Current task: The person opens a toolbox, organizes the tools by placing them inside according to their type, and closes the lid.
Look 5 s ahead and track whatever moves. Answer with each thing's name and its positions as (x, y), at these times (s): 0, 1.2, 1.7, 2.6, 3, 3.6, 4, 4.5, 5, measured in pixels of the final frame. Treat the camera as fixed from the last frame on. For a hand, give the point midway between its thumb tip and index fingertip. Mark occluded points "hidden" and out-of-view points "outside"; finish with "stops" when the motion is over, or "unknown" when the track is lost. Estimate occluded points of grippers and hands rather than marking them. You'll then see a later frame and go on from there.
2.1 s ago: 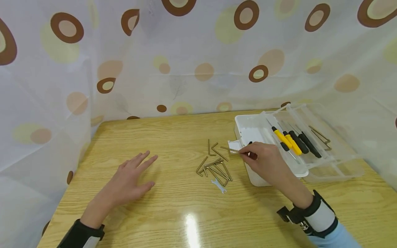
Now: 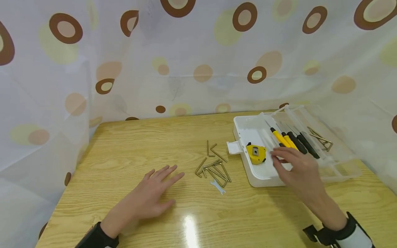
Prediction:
brass hex key: (218, 174) (227, 190) (230, 198) (220, 191) (232, 161) (247, 142) (279, 129) (309, 128) (315, 137)
left hand: (185, 184) (172, 178) (171, 178) (168, 175) (160, 169) (162, 170) (176, 176) (182, 182) (183, 183)
right hand: (274, 155) (236, 200) (235, 198) (228, 187) (241, 163) (257, 151) (284, 139) (312, 135) (319, 143)

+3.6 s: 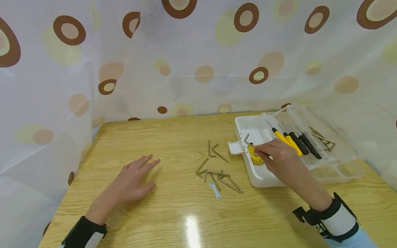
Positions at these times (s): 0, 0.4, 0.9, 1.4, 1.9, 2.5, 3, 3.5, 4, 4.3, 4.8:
brass hex key: (248, 142) (281, 130) (311, 128) (317, 137) (308, 125) (309, 123) hidden hidden hidden hidden hidden
brass hex key: (233, 182) (233, 182) (233, 182) (233, 182) (233, 182) (233, 182) (225, 177) (225, 180) (225, 164) (240, 149) (281, 131)
left hand: (164, 170) (177, 176) (184, 182) (184, 182) (183, 182) (169, 171) (160, 169) (157, 169) (156, 168) (159, 168) (180, 177)
right hand: (258, 152) (286, 140) (314, 135) (321, 143) (311, 133) (259, 149) (234, 186) (233, 182) (236, 170) (249, 156) (288, 142)

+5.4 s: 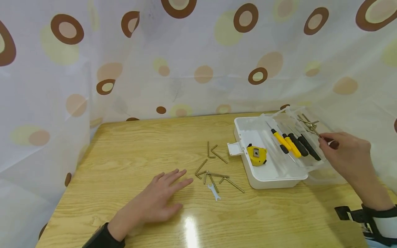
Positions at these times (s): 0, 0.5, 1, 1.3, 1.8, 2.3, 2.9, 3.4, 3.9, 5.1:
brass hex key: (313, 131) (315, 139) (319, 144) (322, 147) stops
brass hex key: (233, 185) (233, 185) (233, 185) (233, 185) (229, 181) (226, 195) (232, 173) (249, 153) (271, 144) (322, 135)
left hand: (193, 189) (193, 190) (192, 187) (182, 180) (167, 173) unknown
right hand: (319, 139) (322, 141) (290, 147) (250, 169) (231, 193) (235, 196) (237, 176) (254, 158) (274, 150) (322, 137)

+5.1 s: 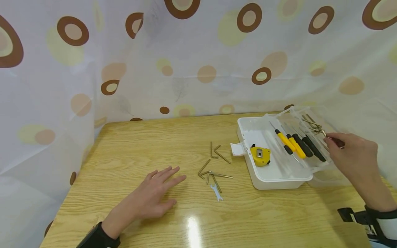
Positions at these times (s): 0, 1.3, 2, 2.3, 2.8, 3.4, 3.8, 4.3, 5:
brass hex key: (219, 175) (219, 175) (218, 187) (225, 173) (241, 157) (292, 137) (322, 133) (326, 134) (329, 140)
brass hex key: (216, 183) (216, 183) (216, 187) (223, 191) stops
small silver wrench: (216, 193) (216, 193) (224, 198) (228, 199) stops
left hand: (187, 186) (178, 179) (178, 179) (177, 179) (177, 179) (186, 186) (191, 189) (190, 189) (186, 184)
right hand: (327, 138) (223, 181) (227, 189) (233, 177) (250, 163) (299, 144) (328, 136) (332, 138) (302, 142)

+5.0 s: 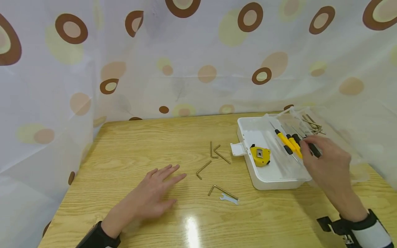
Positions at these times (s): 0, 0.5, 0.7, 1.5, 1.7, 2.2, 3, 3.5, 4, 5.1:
brass hex key: (223, 191) (223, 191) (222, 191) (227, 184) (226, 180) (237, 159) (301, 129) (318, 132) (318, 137) hidden
left hand: (186, 184) (169, 174) (165, 173) (164, 173) (165, 173) (166, 174) (179, 182) (184, 185) (184, 186) (177, 180)
right hand: (302, 142) (233, 181) (230, 193) (236, 186) (235, 182) (244, 163) (303, 136) (322, 137) (323, 140) (228, 168)

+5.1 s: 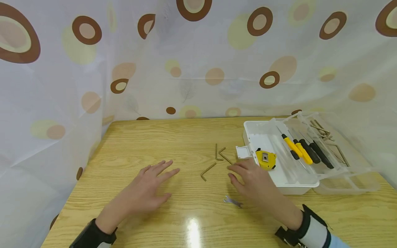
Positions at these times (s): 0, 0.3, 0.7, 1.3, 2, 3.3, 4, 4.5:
brass hex key: (207, 169) (207, 170) (207, 173) (207, 177) (226, 158) (321, 139) (333, 141) (335, 144)
left hand: (181, 180) (169, 172) (162, 171) (162, 171) (169, 174) (192, 192) stops
right hand: (232, 170) (211, 178) (213, 182) (211, 177) (233, 162) (316, 138) (329, 138) (335, 138)

